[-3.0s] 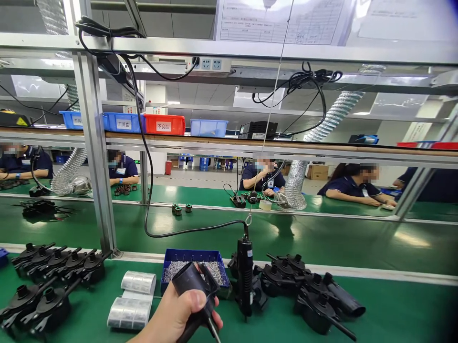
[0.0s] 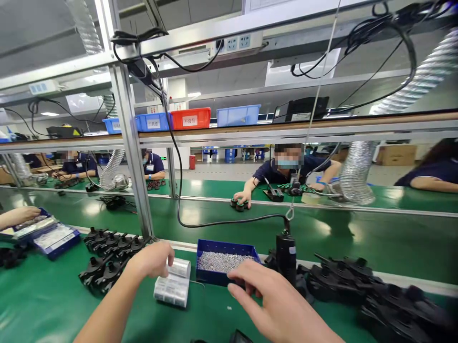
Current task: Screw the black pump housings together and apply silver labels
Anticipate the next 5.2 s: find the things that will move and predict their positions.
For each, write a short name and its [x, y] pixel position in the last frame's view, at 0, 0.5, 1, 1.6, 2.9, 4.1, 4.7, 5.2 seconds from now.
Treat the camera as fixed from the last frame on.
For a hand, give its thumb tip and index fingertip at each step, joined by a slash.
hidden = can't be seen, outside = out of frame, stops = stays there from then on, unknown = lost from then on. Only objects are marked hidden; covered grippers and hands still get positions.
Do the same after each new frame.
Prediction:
sheet of silver labels: [173, 283] [190, 273] [203, 265] [204, 267] [211, 288] [202, 282] [192, 281] [192, 281]
black pump housing: [240, 338] [240, 338] [240, 338] [240, 338] [240, 338] [240, 338] [240, 338] outside
small silver label: hidden hidden hidden hidden hidden [234, 244] [287, 257] outside
small silver label: hidden hidden hidden hidden [222, 231] [247, 226] [351, 247] outside
small silver label: hidden hidden hidden hidden hidden [245, 244] [325, 225] outside
left hand: [162, 274]/[169, 267] [179, 293]/[181, 276] [208, 243]/[206, 245] [208, 237]/[201, 252] [216, 254]/[211, 258] [205, 238]/[202, 242] [202, 257]/[215, 247] outside/[312, 309]
right hand: [233, 283]/[229, 289] [217, 269]/[214, 267] [217, 250]/[216, 254] [222, 249]/[218, 245] [225, 263]/[228, 239] [242, 255]/[248, 250] [300, 274]/[363, 254] outside

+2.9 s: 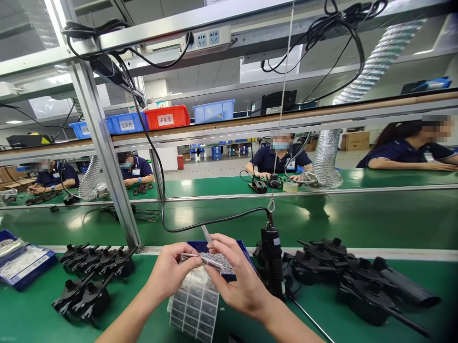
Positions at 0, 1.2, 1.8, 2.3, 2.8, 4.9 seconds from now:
sheet of silver labels: [195, 300] [188, 293] [178, 293] stops
black pump housing: outside outside outside outside [315, 332] hidden
small silver label: hidden [218, 247] [268, 255] outside outside hidden
small silver label: [206, 233] [229, 226] [323, 237] outside [389, 297] hidden
small silver label: hidden [229, 245] [299, 217] [423, 333] [350, 286] hidden
small silver label: hidden hidden hidden hidden [282, 280] outside
left hand: [203, 259]/[198, 263] [191, 243]/[188, 247] [189, 263]/[202, 251] outside/[298, 300] [290, 338]/[284, 286] outside/[305, 339]
right hand: [212, 267]/[211, 243] [227, 256]/[230, 252] [282, 270]/[334, 245] outside outside/[380, 306] unknown

